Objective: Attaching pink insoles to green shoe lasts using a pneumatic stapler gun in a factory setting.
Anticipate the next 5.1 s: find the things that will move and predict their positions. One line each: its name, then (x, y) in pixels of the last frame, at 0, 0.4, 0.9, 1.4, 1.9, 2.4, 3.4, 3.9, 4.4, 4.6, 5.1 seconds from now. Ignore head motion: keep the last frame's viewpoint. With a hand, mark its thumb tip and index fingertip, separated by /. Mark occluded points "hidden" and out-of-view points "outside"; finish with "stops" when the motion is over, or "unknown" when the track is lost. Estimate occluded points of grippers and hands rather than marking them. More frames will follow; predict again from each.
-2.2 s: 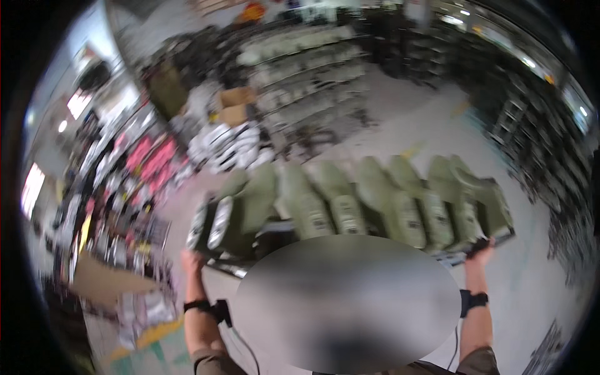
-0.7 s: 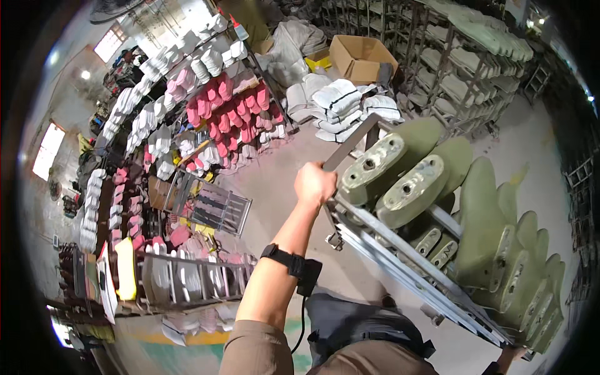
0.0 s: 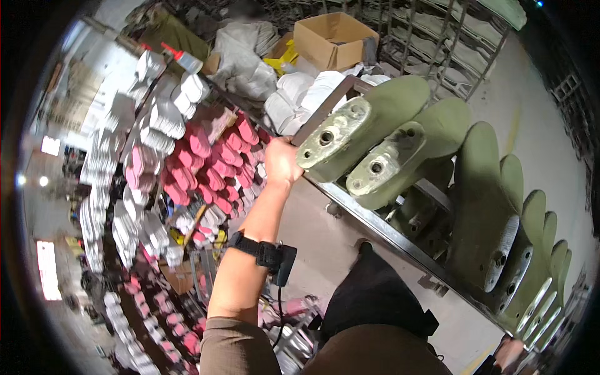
wheeled metal rack: (422, 220) (381, 187) (338, 185) (336, 218) (318, 238) (338, 255) (332, 283) (436, 188) stops
green shoe last: hidden hidden hidden hidden hidden hidden (358, 341) (358, 341) (358, 341) (369, 338) (341, 340)
left hand: (313, 145)/(303, 144) (276, 109)/(273, 110) (259, 91)/(262, 82) (258, 70)/(260, 61) (342, 39)/(346, 31) (374, 21)/(377, 13) (302, 96)/(305, 88) (300, 230)/(302, 228) (343, 339)/(358, 334) (358, 343)/(375, 328) (330, 332)/(346, 329)
right hand: (519, 336)/(519, 332) (494, 353)/(495, 347) (454, 367)/(458, 359) outside/(418, 373) outside outside outside (295, 295)/(295, 293) (288, 292)/(288, 294) (287, 295)/(286, 297) (289, 293)/(290, 295)

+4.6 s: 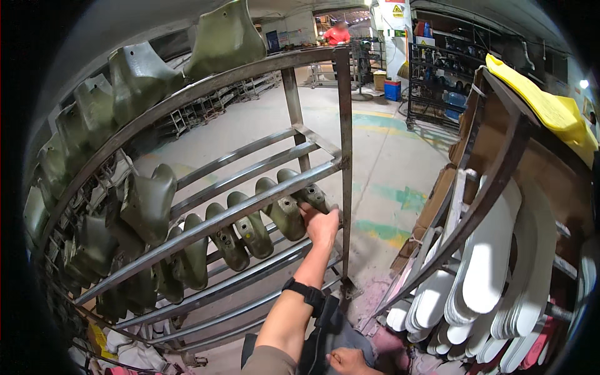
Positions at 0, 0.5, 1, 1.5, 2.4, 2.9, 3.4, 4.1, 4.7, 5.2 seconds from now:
green shoe last: (309, 195) (314, 218) (297, 366) (317, 344) (318, 343) (316, 344) (316, 348) (317, 354) (301, 355) (309, 352)
pink insole: hidden hidden hidden hidden hidden hidden (172, 350) (235, 356) (308, 350) (309, 360)
pink insole: hidden hidden hidden hidden hidden hidden (158, 345) (160, 333) (161, 324) (161, 324)
left hand: (334, 208)/(298, 201) (323, 249)/(301, 226) (274, 362)/(283, 355) (238, 365)/(239, 361) unknown
right hand: (328, 357)/(336, 359) (328, 355)/(332, 354) (376, 331)/(366, 332) (348, 324)/(354, 318) (352, 321)/(355, 317) (349, 324)/(355, 318) (351, 329)/(353, 326) (340, 346)/(348, 341) (337, 341)/(336, 338) (337, 355)/(336, 341)

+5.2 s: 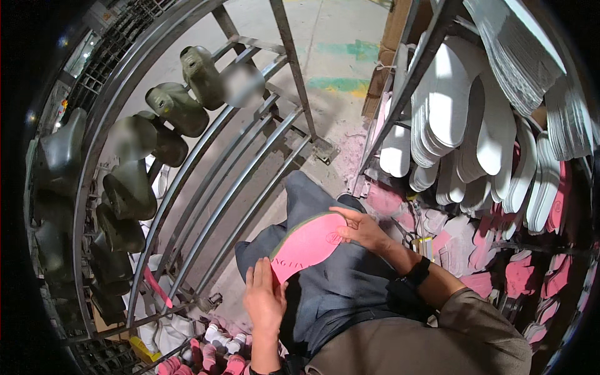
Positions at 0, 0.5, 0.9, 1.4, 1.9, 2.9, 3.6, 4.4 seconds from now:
green shoe last: (302, 234) (302, 232) (302, 233) (303, 237) (304, 240) (305, 240) (303, 233) (290, 246)
pink insole: (307, 246) (306, 245) (306, 248) (305, 246) (307, 245) (310, 242) (308, 239) (278, 213)
yellow pneumatic stapler gun: hidden hidden hidden hidden hidden (398, 239) (343, 262) (357, 240)
left hand: (283, 285)/(266, 259) (280, 285)/(263, 259) (278, 288)/(262, 261) (275, 284)/(261, 258) (273, 284)/(261, 254) (278, 283)/(265, 254) (278, 283)/(267, 255) (281, 268)/(269, 248)
right hand: (337, 229)/(330, 211) (334, 229)/(329, 213) (332, 231)/(327, 216) (342, 220)/(335, 210) (398, 187)/(407, 176) (390, 260)/(390, 240) (351, 284)/(340, 254) (358, 259)/(355, 236)

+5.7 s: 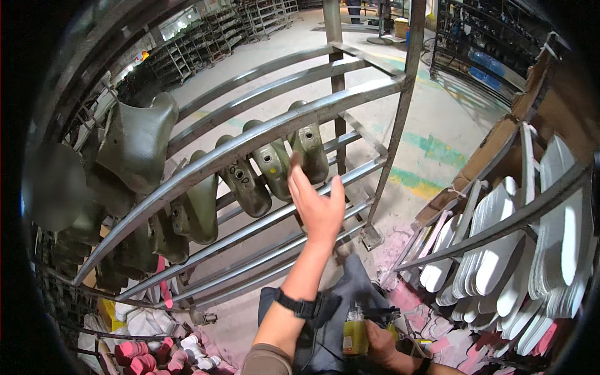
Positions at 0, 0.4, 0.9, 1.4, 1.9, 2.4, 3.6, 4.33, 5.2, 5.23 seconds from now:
green shoe last: (309, 145) (315, 144) (317, 323) (342, 310) (343, 310) (343, 310) (340, 323) (326, 329) (330, 324) (330, 324)
pink insole: hidden hidden hidden hidden hidden outside (181, 281) (331, 330) stops
yellow pneumatic stapler gun: (357, 333) (357, 332) (409, 309) (391, 281) (391, 279) (390, 279) (388, 291) (381, 296) (383, 308) (383, 309)
left hand: (336, 178)/(301, 155) (330, 167)/(306, 144) (277, 328)/(292, 319) (246, 335)/(244, 330) unknown
right hand: (358, 341)/(367, 319) (355, 340)/(363, 321) (398, 321)/(405, 313) (383, 291)/(387, 280) (383, 290)/(386, 279) (383, 290)/(387, 278) (377, 302)/(388, 287) (368, 308)/(376, 298) (370, 322)/(374, 312) (370, 322)/(375, 311)

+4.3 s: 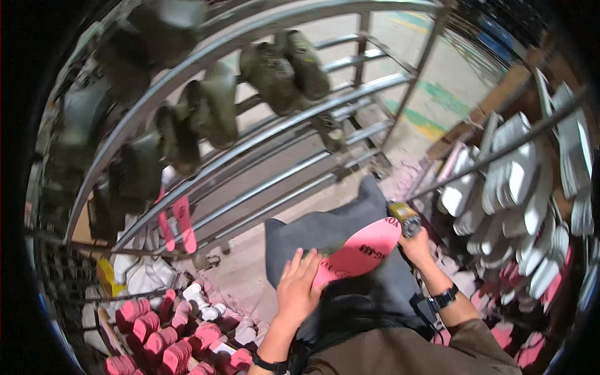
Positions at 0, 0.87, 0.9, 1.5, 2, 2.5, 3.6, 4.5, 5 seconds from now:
green shoe last: (352, 253) (363, 245) (363, 245) (364, 244) (362, 246) (357, 247) (298, 143) stops
green shoe last with yellow dot: (305, 64) (305, 64) (305, 64) (305, 64) (305, 64) (305, 64) (305, 64) (342, 93) (354, 260)
yellow pneumatic stapler gun: (404, 218) (408, 230) (408, 230) (410, 281) (409, 281) (420, 264) (382, 270) (390, 261) (425, 229)
left hand: (321, 285)/(314, 256) (317, 282)/(324, 249) (317, 281)/(324, 248) (319, 279)/(328, 247) (319, 281)/(327, 251) (317, 270)/(319, 240) (306, 164)/(319, 161) (344, 139)/(320, 116) (305, 259)/(313, 253)
right hand: (391, 231)/(398, 222) (397, 243)/(399, 234) (397, 243)/(399, 233) (411, 299)/(407, 267) (406, 298)/(405, 270) (411, 282)/(414, 269) (377, 283)/(388, 255) (388, 269)/(392, 255) (411, 242)/(422, 231)

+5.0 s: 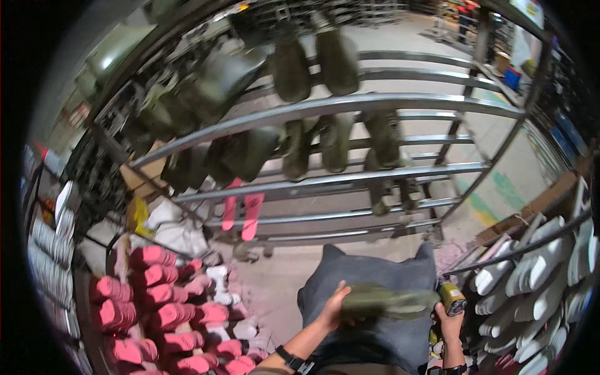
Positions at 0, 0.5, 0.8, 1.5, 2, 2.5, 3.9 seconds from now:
green shoe last with yellow dot: (386, 303) (390, 294) (384, 295) (388, 291) (399, 292) (402, 291) (397, 293)
pink insole: (231, 206) (230, 206) (228, 216) (395, 285) (406, 300) stops
yellow pneumatic stapler gun: (451, 298) (447, 284) (438, 285) (438, 286) (440, 299) (440, 297) (428, 332)
left hand: (345, 288)/(352, 287) (232, 223)/(228, 221) (226, 226)/(219, 231) (349, 301)/(358, 275) (352, 309)/(367, 285) (349, 304)/(366, 279) (353, 306)/(371, 280)
right hand: (436, 305)/(447, 300) (434, 291)/(443, 282) (423, 293)/(434, 288) (423, 290)/(432, 284) (428, 308)/(433, 301) (428, 305)/(432, 297) (419, 344)/(429, 322)

